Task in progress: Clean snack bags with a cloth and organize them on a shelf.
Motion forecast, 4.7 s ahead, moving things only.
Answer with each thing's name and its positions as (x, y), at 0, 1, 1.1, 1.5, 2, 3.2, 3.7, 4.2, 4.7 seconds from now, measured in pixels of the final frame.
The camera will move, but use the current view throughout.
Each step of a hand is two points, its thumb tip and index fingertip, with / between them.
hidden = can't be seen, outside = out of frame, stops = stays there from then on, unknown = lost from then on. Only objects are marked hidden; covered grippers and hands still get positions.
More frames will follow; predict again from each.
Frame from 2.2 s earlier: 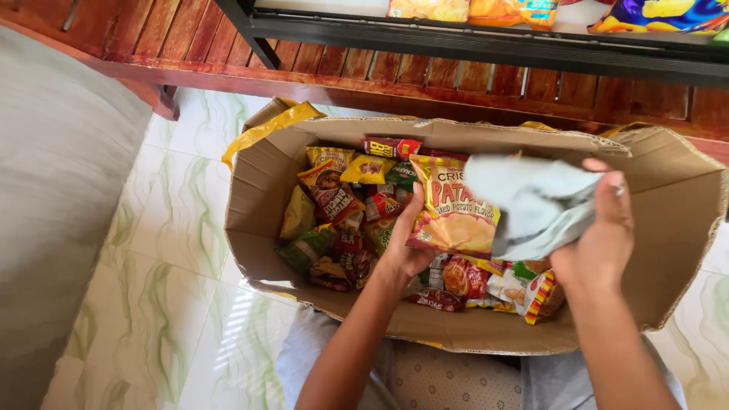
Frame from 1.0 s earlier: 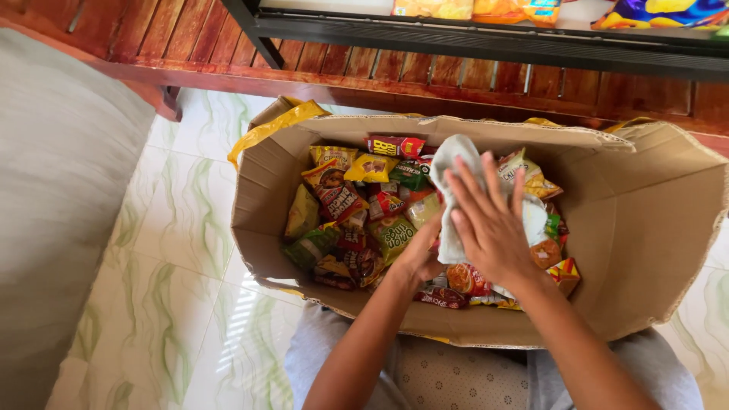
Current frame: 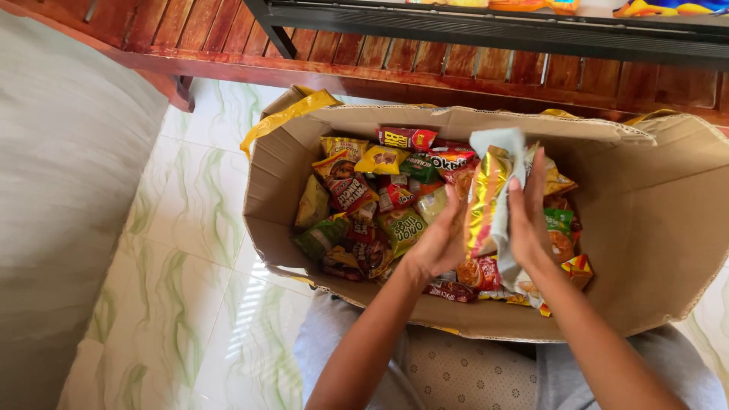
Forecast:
yellow Crispy Patata snack bag: (486, 203) (495, 193) (476, 186) (486, 209) (499, 241) (486, 202) (440, 188) hidden hidden
pale blue cleaning cloth: (509, 199) (532, 226) (538, 212) (476, 203) (518, 206) (517, 224) (533, 191) (476, 214) (487, 235)
left hand: (455, 189)/(501, 195) (479, 215)/(471, 192) (476, 208)/(464, 191) (471, 230)/(461, 184) (493, 269)/(496, 206) (475, 219)/(448, 160) (458, 207)/(432, 172) (488, 284)/(492, 247) (478, 289)/(488, 262)
right hand: (516, 180)/(544, 145) (511, 204)/(515, 188) (537, 181)/(541, 171) (470, 249)/(442, 223) (545, 178)/(542, 183) (506, 202)/(505, 195) (550, 176)/(538, 171) (484, 215)/(496, 177) (516, 198)/(512, 195)

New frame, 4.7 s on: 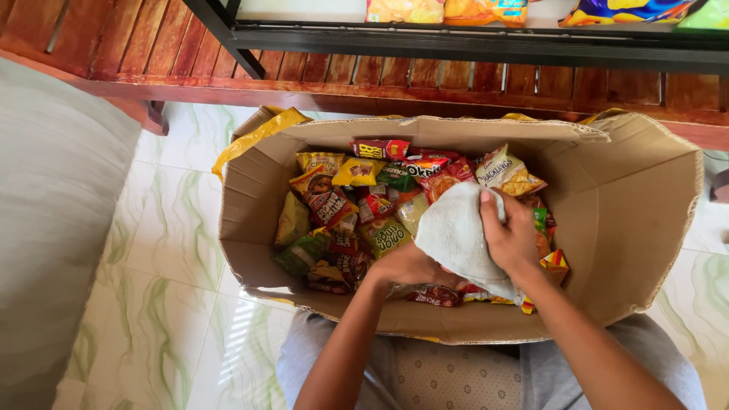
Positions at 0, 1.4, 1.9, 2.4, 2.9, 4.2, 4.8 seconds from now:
yellow Crispy Patata snack bag: hidden (439, 199) (442, 207) (470, 235) (472, 237) (458, 227) (467, 236)
pale blue cleaning cloth: (461, 233) (530, 192) (477, 186) (488, 218) (515, 202) (486, 223) (517, 226)
left hand: (457, 287)/(466, 260) (444, 224)/(427, 180) (456, 247)/(450, 196) (457, 285)/(473, 202) (456, 276)/(471, 197) (451, 219)/(454, 194) (445, 222)/(455, 204)
right hand: (484, 195)/(482, 193) (581, 178)/(556, 156) (452, 199)/(450, 187) (512, 170)/(494, 181) (537, 179)/(516, 168) (496, 176)/(477, 181) (499, 179)/(480, 176)

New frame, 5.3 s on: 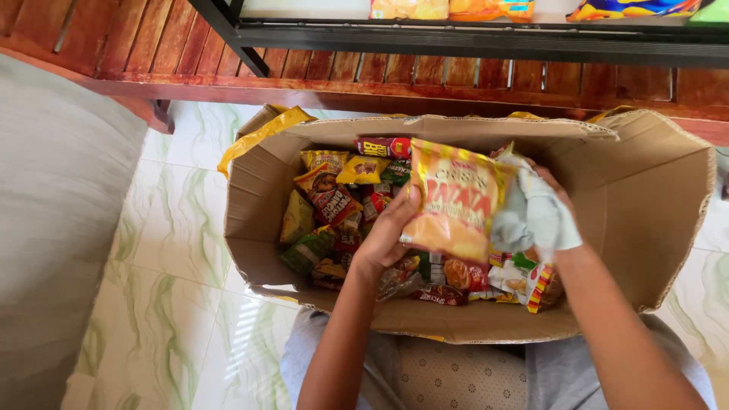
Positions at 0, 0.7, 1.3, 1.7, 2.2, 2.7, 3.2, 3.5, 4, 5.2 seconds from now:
yellow Crispy Patata snack bag: (456, 202) (449, 203) (469, 194) (449, 177) (510, 4) (497, 18) (499, 8) (498, 18) outside hidden
pale blue cleaning cloth: (533, 214) (503, 256) (503, 256) (503, 256) (503, 256) (503, 256) (503, 256) (503, 256) (503, 256) (483, 218)
left hand: (416, 190)/(432, 178) (420, 196)/(427, 178) (448, 229)/(439, 190) (437, 212)/(426, 179) (483, 115)/(474, 82) (489, 91)/(473, 42) (488, 89)/(466, 41) (476, 95)/(476, 31) (480, 106)/(479, 60) (429, 247)/(437, 229)
right hand: (528, 172)/(512, 169) (478, 217)/(475, 191) (519, 176)/(507, 170) (476, 201)/(474, 193) (543, 23)/outside (494, 49)/outside (500, 68)/(570, 0) (512, 108)/(498, 66) (521, 133)/(517, 99) (498, 276)/(469, 255)

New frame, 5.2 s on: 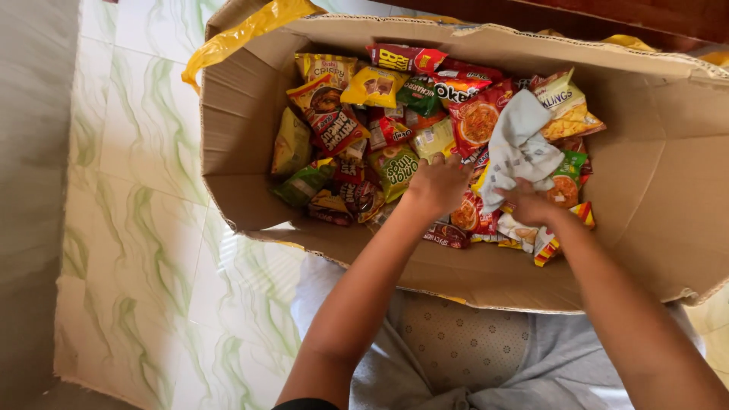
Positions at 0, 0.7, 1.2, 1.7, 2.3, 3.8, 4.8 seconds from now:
pale blue cleaning cloth: (518, 148) (572, 148) (545, 142) (469, 125) (508, 132) (515, 131) (646, 135)
left hand: (457, 188)/(467, 164) (501, 162)/(505, 140) (478, 143)/(488, 117) (484, 142)/(485, 114) (474, 127)/(491, 136) (492, 136)/(502, 116) (503, 247)/(522, 223)
right hand: (519, 215)/(490, 188) (617, 141)/(652, 124) (601, 128)/(603, 124) (506, 148)/(509, 119) (509, 157)/(522, 128) (524, 145)/(541, 108) (631, 167)/(622, 114)

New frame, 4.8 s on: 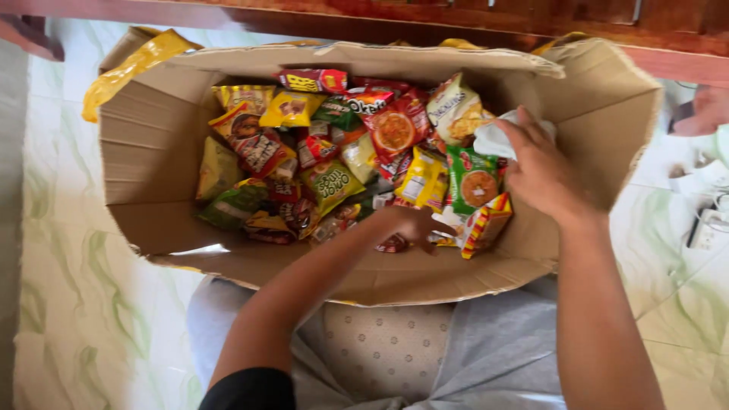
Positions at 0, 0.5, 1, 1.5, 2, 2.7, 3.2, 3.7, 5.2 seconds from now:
pale blue cleaning cloth: (505, 137) (482, 146) (508, 91) (446, 156) (442, 114) (430, 112) (396, 127) (398, 122) (418, 161)
orange Oishi Prawn Crackers bag: (485, 224) (472, 201) (408, 175) (391, 158) (395, 174) (347, 138) (373, 163) (377, 148) (353, 162)
left hand: (438, 254)/(457, 230) (450, 204)/(469, 202) (386, 196)/(365, 116) (366, 179)/(331, 101) (345, 141)/(378, 141) (322, 135)/(343, 121) (355, 145)/(386, 139) (375, 141)/(401, 129) (336, 134)/(367, 119)
right hand: (517, 167)/(500, 120) (518, 154)/(502, 107) (533, 105)/(534, 64) (484, 94)/(455, 99) (462, 97)/(449, 108) (488, 92)/(436, 66) (395, 137)/(390, 85) (395, 146)/(401, 92) (448, 122)/(415, 139)

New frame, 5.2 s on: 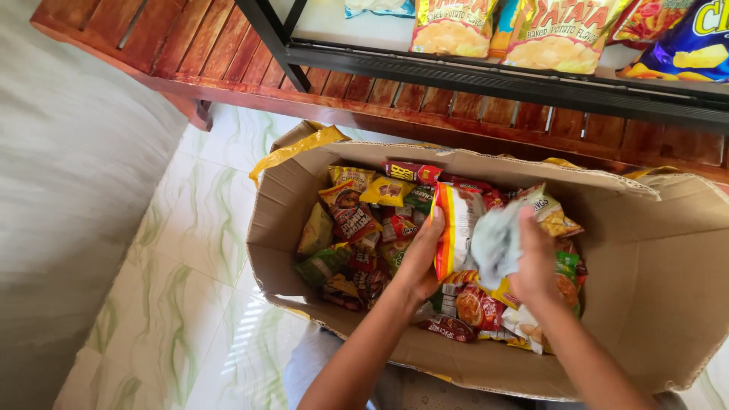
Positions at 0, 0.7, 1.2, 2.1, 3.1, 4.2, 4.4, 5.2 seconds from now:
pale blue cleaning cloth: (498, 241) (486, 222) (465, 223) (499, 218) (501, 274) (499, 225) (448, 234) (442, 238)
orange Oishi Prawn Crackers bag: (456, 231) (470, 251) (432, 198) (465, 226) (466, 226) (456, 226) (448, 200) (421, 198)
left hand: (436, 209)/(458, 202) (449, 226)/(481, 234) (411, 207)/(462, 211) (432, 205)/(450, 183) (457, 235)/(460, 215) (471, 269)/(451, 197) (453, 264)/(429, 183) (404, 199)/(406, 183)
right hand: (528, 214)/(496, 223) (499, 220)/(488, 187) (433, 271)/(416, 242) (534, 200)/(487, 199) (488, 222)/(488, 224) (480, 247)/(495, 202) (449, 275)/(447, 229) (436, 286)/(422, 248)

